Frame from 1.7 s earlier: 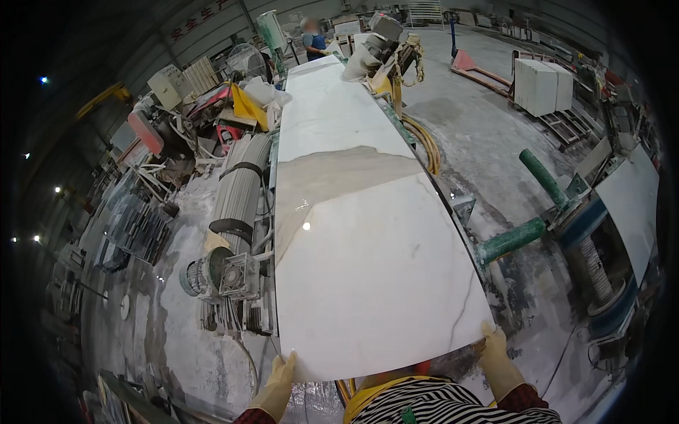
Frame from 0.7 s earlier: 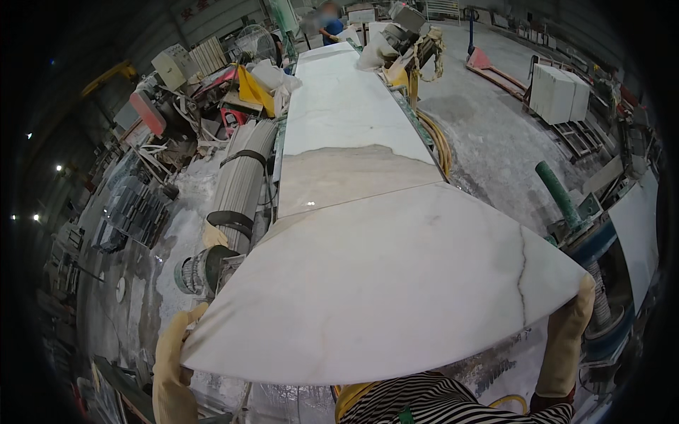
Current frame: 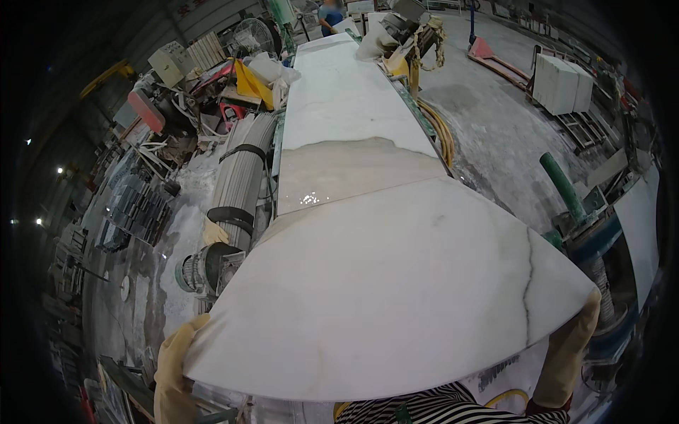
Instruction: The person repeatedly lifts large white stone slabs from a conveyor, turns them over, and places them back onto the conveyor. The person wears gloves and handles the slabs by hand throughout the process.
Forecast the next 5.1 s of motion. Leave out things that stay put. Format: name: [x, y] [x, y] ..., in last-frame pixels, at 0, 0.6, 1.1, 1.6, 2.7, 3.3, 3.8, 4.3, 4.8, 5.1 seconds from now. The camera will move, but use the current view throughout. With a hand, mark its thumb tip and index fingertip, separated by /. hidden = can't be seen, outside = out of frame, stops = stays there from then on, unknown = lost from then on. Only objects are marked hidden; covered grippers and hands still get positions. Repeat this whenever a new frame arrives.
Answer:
white marble slab with thin dark vein: [384, 284] [389, 298] [385, 288] [389, 284] [483, 231] [600, 273] [584, 311] [585, 306] [596, 290] [602, 287]
left hand: [189, 325]/[204, 321] [259, 382]/[254, 363] [296, 385]/[286, 381] [289, 362]/[286, 356] [374, 129]/[343, 136] [543, 213]/[530, 223] [551, 242]/[542, 244] [566, 235]/[549, 241] [575, 232]/[561, 237] [582, 227]/[568, 235]
right hand: [595, 292]/[575, 276] [523, 353]/[523, 349] [492, 360]/[494, 356] [430, 392]/[430, 389] [478, 352]/[467, 352] [619, 325]/[614, 335] [594, 375]/[601, 353] [564, 394]/[556, 396] [570, 392]/[563, 395] [578, 385]/[569, 391]

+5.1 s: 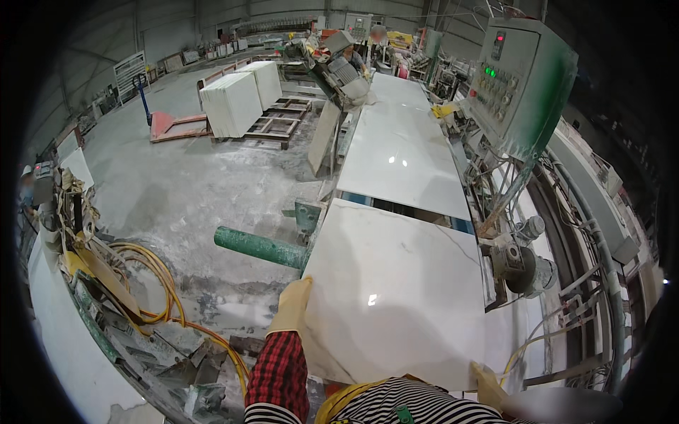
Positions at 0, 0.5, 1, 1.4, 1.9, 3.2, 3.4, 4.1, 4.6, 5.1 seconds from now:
white marble slab with thin dark vein: [395, 291] [395, 279] [398, 279] [396, 278] [393, 276] [397, 272] [401, 268] [406, 264] [401, 261] [399, 258]
left hand: [309, 276]/[304, 291] [311, 267]/[304, 283] [314, 263]/[305, 279] [309, 266]/[298, 278] [305, 267]/[294, 281] [279, 324]/[287, 324] [288, 314]/[297, 319] [227, 357]/[218, 353] outside outside
right hand: [472, 363]/[471, 365] [472, 355]/[470, 359] [472, 353]/[473, 354] [469, 347]/[471, 352] [467, 349]/[467, 355] [464, 331]/[473, 330] [416, 362]/[429, 330] [392, 335]/[389, 320] [396, 333]/[392, 315] [401, 332]/[392, 313]

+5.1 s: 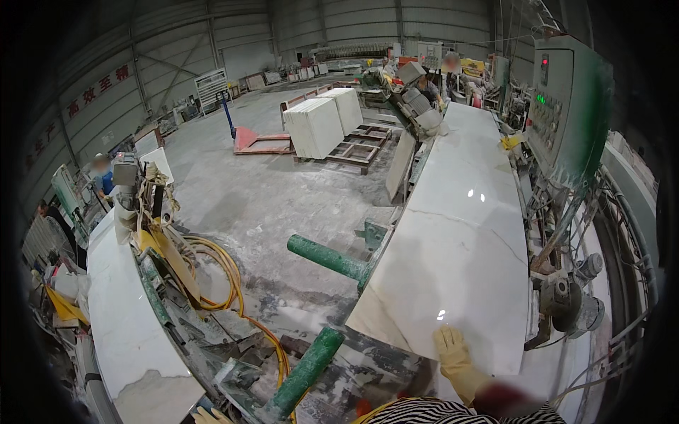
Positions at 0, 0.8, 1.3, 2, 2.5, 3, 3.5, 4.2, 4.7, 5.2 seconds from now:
white marble slab with thin dark vein: [451, 281] [450, 287] [442, 292] [454, 280] [448, 279] [449, 273] [446, 271] [432, 275] stops
left hand: [213, 410]/[198, 408] [211, 408]/[203, 411] [214, 410]/[205, 413] [217, 413]/[207, 415] [219, 414]/[209, 417] [222, 415]/[211, 417] [206, 410]/[192, 413] [212, 409]/[199, 404] outside outside
right hand: [440, 353]/[436, 333] [419, 356]/[420, 335] [391, 332]/[386, 316] [487, 355]/[488, 337] [461, 352]/[466, 329] [425, 327]/[426, 307] [427, 323]/[428, 305] [405, 367]/[400, 345] [391, 412]/[386, 397] outside/[342, 423]

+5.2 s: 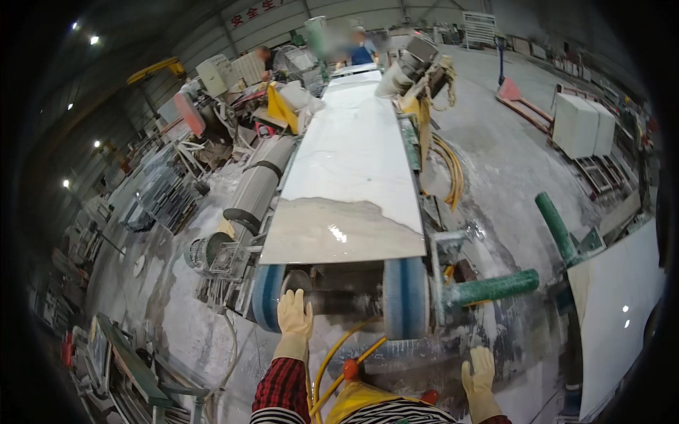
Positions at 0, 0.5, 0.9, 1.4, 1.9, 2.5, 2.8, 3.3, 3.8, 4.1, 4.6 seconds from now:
left hand: [309, 304]/[301, 292] [285, 272]/[280, 259] [291, 253]/[287, 243] [290, 254]/[286, 247] [291, 258]/[287, 250] [290, 259]/[286, 249] [289, 260]/[285, 250] [287, 261]/[284, 251] stops
right hand: [466, 364]/[473, 350] [423, 254]/[428, 239] [417, 262]/[421, 246] [415, 247]/[417, 239] [416, 252]/[421, 239] [415, 251]/[419, 243] [416, 253]/[419, 243] [415, 254]/[418, 244] [416, 256]/[419, 244] stops

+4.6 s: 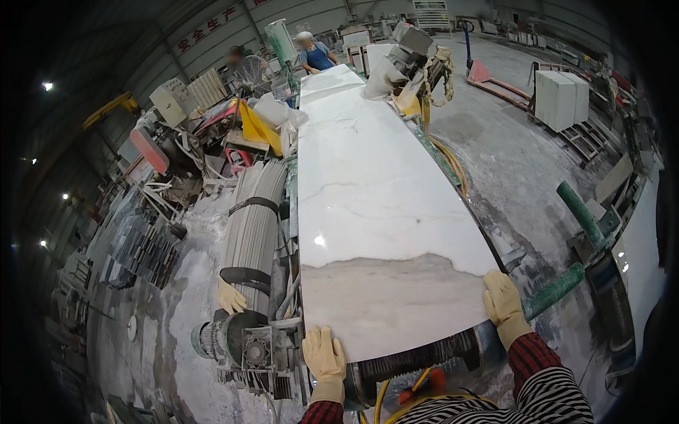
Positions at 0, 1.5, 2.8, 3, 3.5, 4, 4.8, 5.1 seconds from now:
left hand: [336, 340]/[327, 329] [340, 325]/[327, 314] [338, 326]/[325, 311] [335, 327]/[320, 312] [351, 351]/[338, 330] [350, 333]/[339, 313] [352, 328]/[343, 311] [354, 325]/[346, 311]
right hand: [488, 293]/[487, 280] [473, 282]/[476, 265] [481, 279]/[481, 259] [482, 312]/[485, 289] [482, 321]/[485, 299] [471, 278]/[471, 262] [414, 319]/[415, 298] [446, 268]/[448, 249]

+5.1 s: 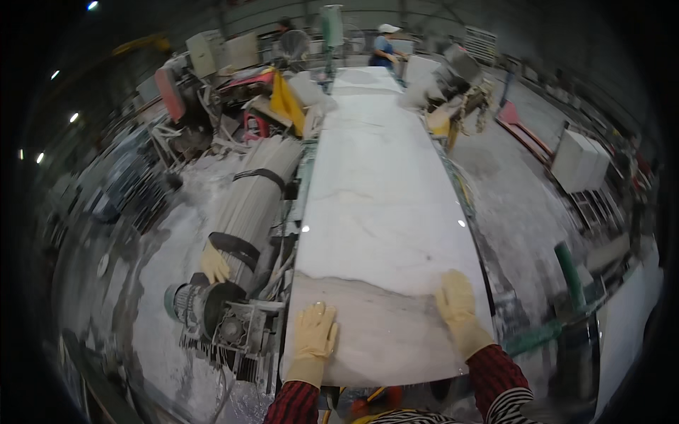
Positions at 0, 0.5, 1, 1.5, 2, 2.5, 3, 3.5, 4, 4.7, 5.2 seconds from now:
left hand: [336, 326]/[332, 309] [338, 326]/[332, 310] [337, 328]/[331, 312] [335, 330]/[331, 315] [335, 333]/[331, 317] [335, 335]/[331, 319] [335, 337]/[331, 321] [335, 340]/[330, 324] stops
right hand: [439, 293]/[446, 276] [467, 290]/[467, 276] [466, 293]/[467, 278] [464, 294]/[466, 280] [464, 296]/[467, 282] [464, 298]/[467, 284] [465, 300]/[467, 286] [464, 303]/[467, 288] [464, 304]/[467, 290] [465, 308]/[468, 293] [473, 360]/[479, 344]

